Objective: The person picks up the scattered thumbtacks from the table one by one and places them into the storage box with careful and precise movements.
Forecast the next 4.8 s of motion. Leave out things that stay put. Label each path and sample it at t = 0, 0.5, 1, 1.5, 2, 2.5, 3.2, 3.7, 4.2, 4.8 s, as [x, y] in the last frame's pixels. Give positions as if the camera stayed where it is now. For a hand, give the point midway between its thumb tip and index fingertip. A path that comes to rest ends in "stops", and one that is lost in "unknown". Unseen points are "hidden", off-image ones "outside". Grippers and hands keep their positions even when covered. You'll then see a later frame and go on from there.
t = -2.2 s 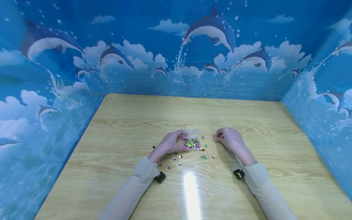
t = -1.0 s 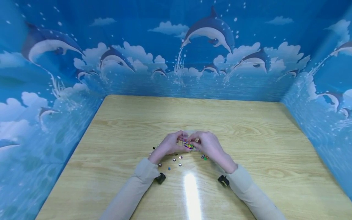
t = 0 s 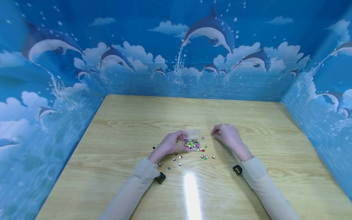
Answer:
pale thumbtack: [213, 136] [213, 137] [205, 136] [193, 139] hidden hidden hidden hidden hidden hidden
silver thumbtack: [213, 157] [213, 157] [213, 157] [213, 157] [213, 157] [212, 158] [207, 148] [194, 142] [191, 140] hidden
right hand: [213, 135] [213, 137] [205, 137] [193, 139] [203, 145] [211, 157] [207, 148] [193, 142] [191, 141] [204, 153]

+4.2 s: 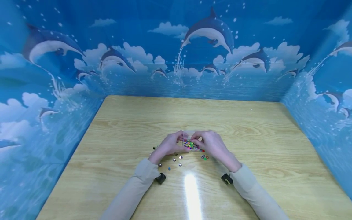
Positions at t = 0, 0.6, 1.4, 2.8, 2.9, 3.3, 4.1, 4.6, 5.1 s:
orange thumbtack: [207, 158] [207, 158] [206, 156] [190, 141] [191, 141] hidden hidden hidden hidden
green thumbtack: [206, 159] [206, 159] [206, 159] [206, 159] [206, 159] [206, 159] [205, 158] [202, 146] [193, 140]
right hand: [191, 142] [204, 153] [206, 156] [191, 142] [191, 142] [197, 146] [204, 156] [202, 147] [193, 142]

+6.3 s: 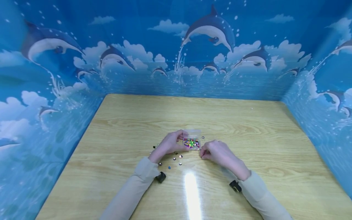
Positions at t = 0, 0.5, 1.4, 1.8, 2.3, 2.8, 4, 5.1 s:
silver thumbtack: [201, 157] [199, 147] [192, 138] hidden hidden hidden hidden hidden
dark silver thumbtack: [206, 154] [206, 154] [206, 154] [206, 154] [206, 154] [206, 149] [193, 139] hidden
right hand: [200, 157] [199, 148] [193, 139] [200, 145] [205, 156] [206, 151] [194, 140] [204, 143]

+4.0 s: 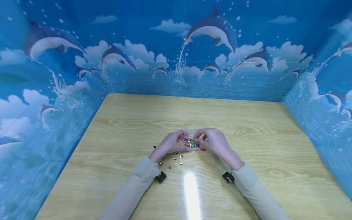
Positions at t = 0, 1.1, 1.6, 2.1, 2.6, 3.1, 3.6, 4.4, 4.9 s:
light green thumbtack: hidden [206, 144] [200, 139] [199, 137] hidden hidden hidden hidden hidden
silver thumbtack: [204, 138] [204, 138] [204, 138] [204, 138] [204, 138] [204, 137] [206, 137] [192, 139] hidden
right hand: [195, 140] [205, 144] [200, 140] [199, 138] [204, 134] [204, 138] [206, 138] [192, 141] [196, 140]

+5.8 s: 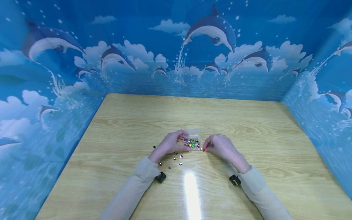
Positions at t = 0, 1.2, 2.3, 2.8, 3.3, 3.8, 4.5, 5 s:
right hand: [204, 150] [190, 140] [203, 146] [204, 145] [199, 139] [191, 139] [202, 150] [204, 149]

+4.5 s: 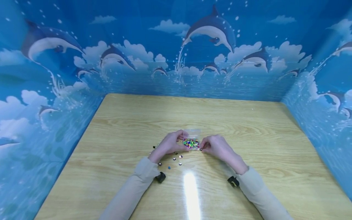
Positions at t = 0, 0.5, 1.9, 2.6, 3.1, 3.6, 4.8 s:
red thumbtack: [203, 150] [203, 149] [196, 140] hidden hidden hidden hidden
silver thumbtack: [201, 149] [201, 149] [201, 149] [201, 150] [204, 145] [194, 140] hidden
right hand: [202, 150] [204, 149] [199, 140] [200, 150] [204, 146] [193, 141] [198, 130]

